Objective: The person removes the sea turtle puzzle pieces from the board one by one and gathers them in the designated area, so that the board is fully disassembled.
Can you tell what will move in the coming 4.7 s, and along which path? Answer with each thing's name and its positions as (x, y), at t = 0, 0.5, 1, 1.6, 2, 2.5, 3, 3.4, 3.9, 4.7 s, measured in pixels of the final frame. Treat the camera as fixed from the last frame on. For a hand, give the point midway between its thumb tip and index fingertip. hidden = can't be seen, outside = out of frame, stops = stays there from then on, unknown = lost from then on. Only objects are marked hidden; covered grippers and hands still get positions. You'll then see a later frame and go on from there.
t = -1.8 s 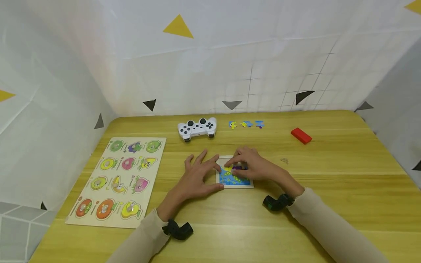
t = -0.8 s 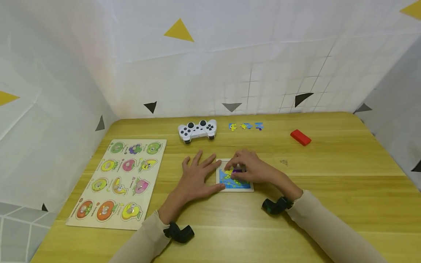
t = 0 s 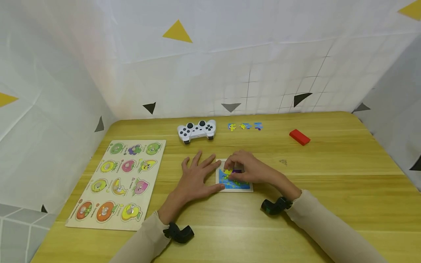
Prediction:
light blue and yellow puzzle piece: (224, 175) (224, 174) (224, 174) (224, 174) (224, 174) (224, 174) (225, 171) (227, 164) (237, 153) (237, 143)
right hand: (231, 175) (230, 175) (229, 176) (230, 177) (229, 176) (229, 177) (230, 171) (233, 165) (243, 154) (244, 144)

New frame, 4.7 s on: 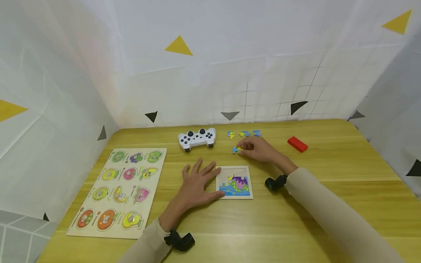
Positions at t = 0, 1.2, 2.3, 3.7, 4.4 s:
right hand: (243, 150) (238, 144) (238, 143) (242, 162) (241, 171)

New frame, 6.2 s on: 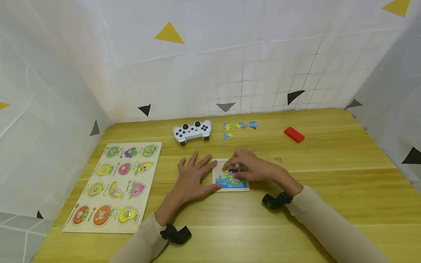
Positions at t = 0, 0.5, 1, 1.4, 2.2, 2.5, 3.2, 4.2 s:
green, yellow and purple puzzle piece: (231, 174) (231, 174) (231, 174) (232, 173) (232, 173) (233, 173) (233, 171) (240, 150)
right hand: (233, 174) (233, 174) (233, 175) (233, 175) (233, 174) (234, 174) (235, 172) (244, 150)

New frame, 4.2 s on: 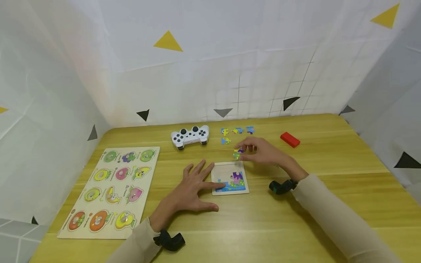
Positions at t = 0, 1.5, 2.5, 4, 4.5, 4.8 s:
green, yellow and purple puzzle piece: (237, 154) (238, 141) stops
right hand: (241, 154) (242, 142) (242, 141) (238, 170) (239, 178) (240, 178)

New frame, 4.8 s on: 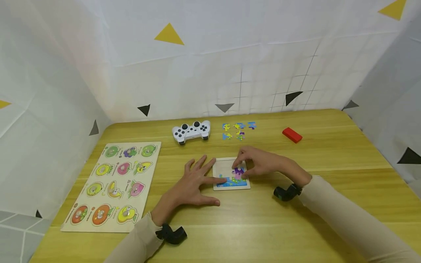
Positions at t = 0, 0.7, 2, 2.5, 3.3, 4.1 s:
purple and pink puzzle piece: (239, 172) (238, 172) (238, 171) (240, 164) (253, 148) (254, 138)
right hand: (241, 174) (242, 175) (241, 173) (245, 165) (256, 149) (257, 139)

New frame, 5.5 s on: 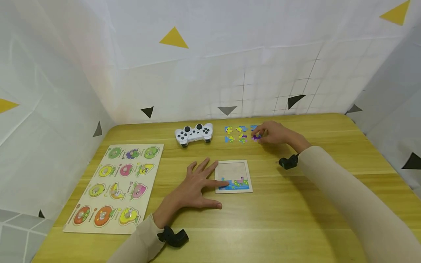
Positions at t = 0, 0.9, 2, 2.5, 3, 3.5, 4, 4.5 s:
right hand: (260, 139) (251, 143) (241, 183) (242, 184) (237, 181) (232, 186) stops

